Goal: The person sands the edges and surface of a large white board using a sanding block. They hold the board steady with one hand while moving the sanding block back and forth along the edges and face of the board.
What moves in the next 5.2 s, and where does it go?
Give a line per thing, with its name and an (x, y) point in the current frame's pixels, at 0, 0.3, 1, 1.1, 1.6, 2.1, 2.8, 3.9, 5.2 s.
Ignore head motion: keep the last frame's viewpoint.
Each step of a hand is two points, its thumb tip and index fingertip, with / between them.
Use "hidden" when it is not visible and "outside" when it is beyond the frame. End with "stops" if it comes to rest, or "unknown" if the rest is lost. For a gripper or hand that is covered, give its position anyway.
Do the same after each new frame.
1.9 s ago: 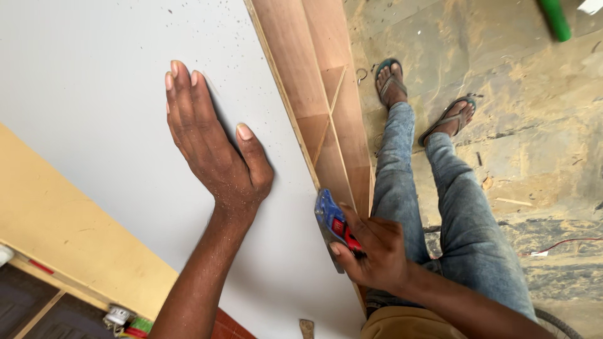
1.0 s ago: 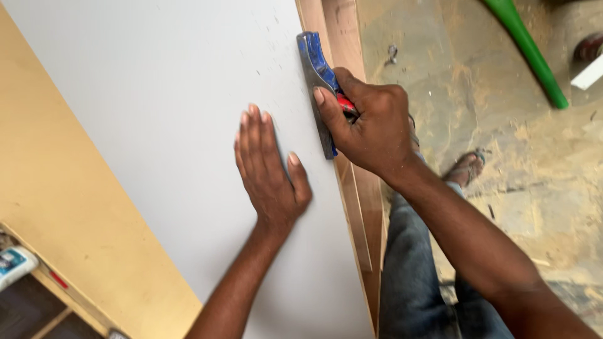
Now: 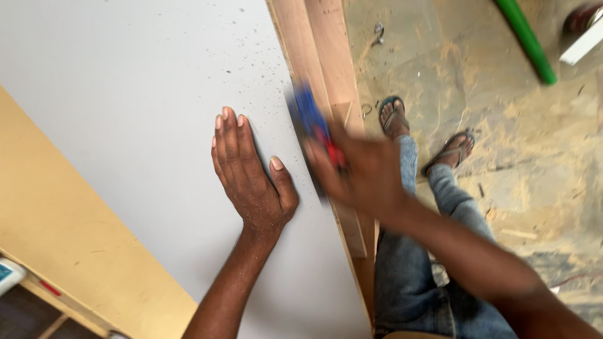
blue and red sanding block: (314, 139) (328, 194) (336, 213) (329, 184) (335, 210) (343, 224) (329, 190) (357, 265) (372, 291)
left hand: (270, 156)/(239, 119) (269, 153)/(238, 114) (269, 154)/(239, 115) (270, 152)/(238, 115) (268, 153)/(238, 115) (271, 156)/(241, 117) (269, 156)/(238, 118) (316, 278)/(295, 255) (319, 276)/(294, 255)
right hand: (314, 151)/(322, 123) (323, 195)/(331, 162) (330, 223)/(340, 186) (322, 187)/(332, 154) (331, 217)/(339, 186) (334, 231)/(343, 194) (326, 202)/(332, 170) (359, 277)/(365, 249) (363, 295)/(372, 261)

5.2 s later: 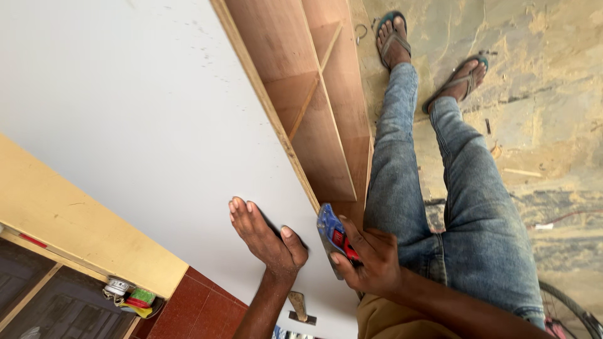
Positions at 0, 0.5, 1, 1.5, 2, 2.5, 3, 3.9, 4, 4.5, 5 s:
blue and red sanding block: (335, 239) (308, 195) (235, 37) outside outside outside outside hidden hidden hidden hidden
left hand: (281, 223)/(249, 202) (281, 221)/(248, 200) (249, 181)/(212, 149) outside outside outside outside outside outside outside outside
right hand: (326, 245)/(336, 205) (301, 206)/(308, 158) (242, 70)/(251, 8) outside outside outside outside unknown

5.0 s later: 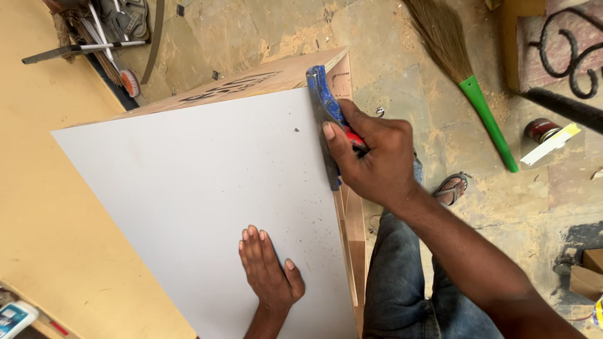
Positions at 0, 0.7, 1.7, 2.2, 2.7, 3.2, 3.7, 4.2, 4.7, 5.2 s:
blue and red sanding block: (330, 125) (340, 189) (323, 101) (322, 88) (324, 125) (330, 162) (332, 168) (327, 138) (323, 107) (323, 105)
right hand: (330, 132)/(339, 107) (333, 181)/(339, 154) (327, 108)/(332, 85) (326, 101)/(329, 81) (326, 133)/(332, 103) (327, 157)/(333, 126) (325, 157)/(333, 125) (324, 140)/(334, 111) (324, 116)/(331, 92) (324, 108)/(331, 85)

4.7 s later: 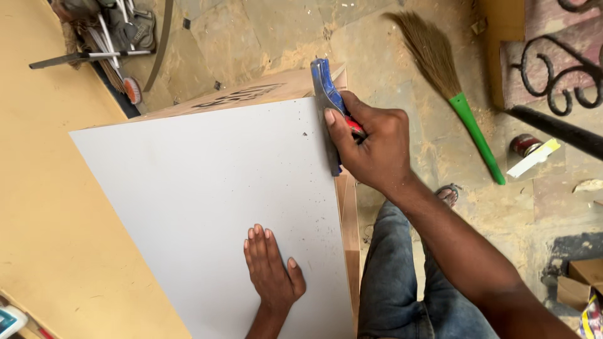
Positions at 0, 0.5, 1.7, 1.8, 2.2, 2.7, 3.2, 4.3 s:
blue and red sanding block: (332, 115) (332, 113) (454, 274) (476, 295) outside (488, 305) (415, 268) (474, 295)
left hand: (288, 257)/(266, 231) (287, 255)/(266, 230) (318, 143)/(274, 106) (426, 180)/(419, 123) (280, 246)/(241, 242) (334, 241)/(305, 208) (312, 215)/(280, 181) (327, 299)/(308, 270)
right hand: (333, 123)/(339, 103) (334, 115)/(339, 97) (468, 264)/(460, 291) (491, 286)/(481, 314) outside (511, 300)/(494, 327) (425, 259)/(413, 278) (495, 293)/(471, 314)

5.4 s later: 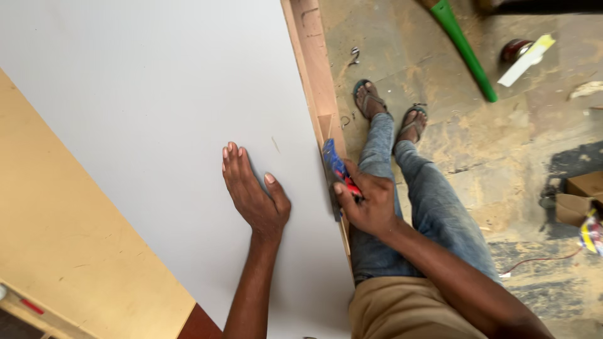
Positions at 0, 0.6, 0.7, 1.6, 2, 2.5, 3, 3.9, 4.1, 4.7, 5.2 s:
blue and red sanding block: (337, 179) (305, 82) (327, 152) outside (302, 64) (312, 80) (310, 71) (302, 51) outside (298, 23) (293, 6)
left hand: (262, 172)/(238, 149) (267, 168)/(241, 144) (268, 167)/(241, 144) (268, 169)/(240, 146) (268, 167)/(241, 143) (271, 163)/(243, 140) (269, 166)/(242, 145) (272, 167)/(243, 146) (271, 170)/(241, 148) (271, 168)/(240, 145) (271, 165)/(241, 142)
right hand: (338, 185)/(346, 163) (311, 88)/(318, 70) (322, 152)/(327, 125) outside (299, 62)/(309, 33) (308, 87)/(316, 56) (305, 77)/(311, 46) (300, 58)/(308, 30) (290, 14)/outside (293, 31)/outside (287, 13)/outside

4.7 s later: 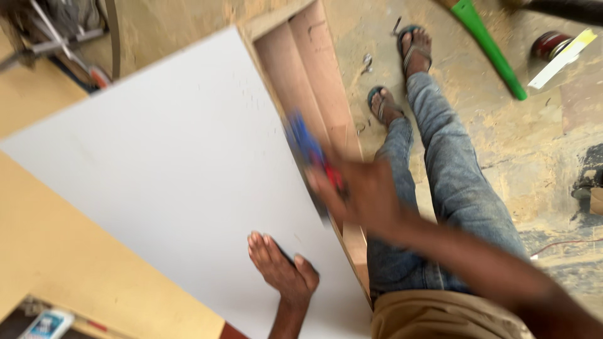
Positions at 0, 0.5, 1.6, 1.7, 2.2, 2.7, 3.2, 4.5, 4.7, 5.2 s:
blue and red sanding block: (314, 166) (309, 168) (259, 20) (262, 29) (277, 80) (285, 91) (349, 62) (299, 125) (274, 28) (274, 79)
left hand: (295, 255)/(265, 237) (295, 252)/(265, 234) (237, 158)/(194, 129) (237, 161)/(195, 132) (233, 156)/(193, 125) (232, 159)/(194, 127) (231, 164)/(193, 130) (189, 82)/(139, 31) (190, 72)/(146, 23) (193, 75)/(152, 30)
right hand: (310, 177)/(313, 138) (304, 176)/(311, 131) (261, 28)/(266, 8) (266, 37)/(268, 12) (272, 85)/(280, 49) (282, 87)/(287, 59) (357, 29)/(372, 89) (294, 121)/(298, 97) (277, 25)/(285, 22) (268, 64)/(274, 38)

